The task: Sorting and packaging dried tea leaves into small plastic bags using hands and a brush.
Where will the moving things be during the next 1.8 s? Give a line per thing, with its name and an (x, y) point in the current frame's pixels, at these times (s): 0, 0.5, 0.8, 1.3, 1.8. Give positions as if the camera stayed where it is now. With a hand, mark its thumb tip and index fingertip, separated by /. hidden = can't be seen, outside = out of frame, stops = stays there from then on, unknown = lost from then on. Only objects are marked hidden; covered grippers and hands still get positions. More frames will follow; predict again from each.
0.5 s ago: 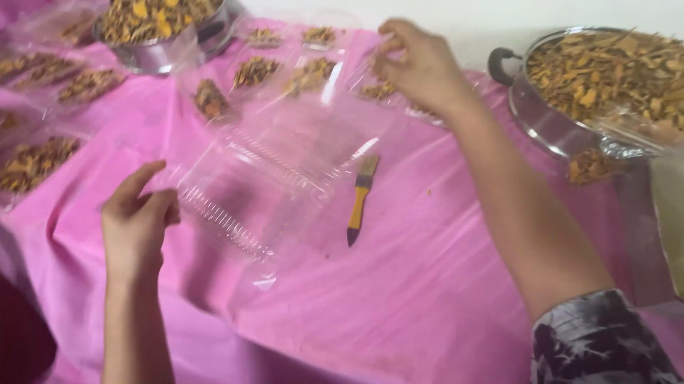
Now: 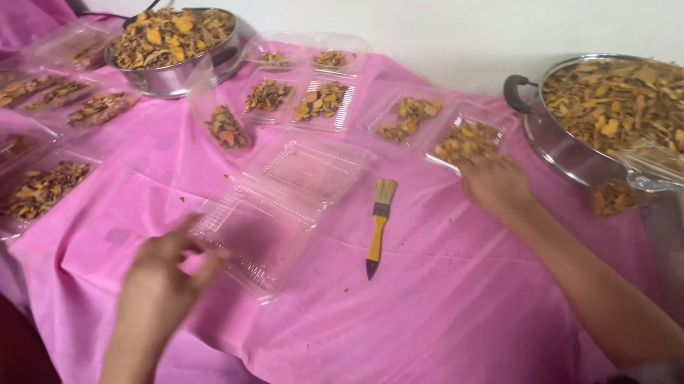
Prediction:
empty clear plastic clamshell box: (280, 209) (263, 203) (248, 208) (257, 220) (257, 220)
clear clamshell box with dried leaves: (438, 130) (506, 249) (507, 332) (524, 352) (524, 352)
empty clear plastic clamshell box: hidden hidden hidden (331, 144) (469, 179)
left hand: (218, 260)/(197, 219) (284, 268)/(268, 266) (249, 256)/(236, 273) (267, 150)/(273, 157) (397, 191)/(409, 183)
right hand: (466, 175)/(459, 165) (587, 329)/(576, 316) outside outside outside

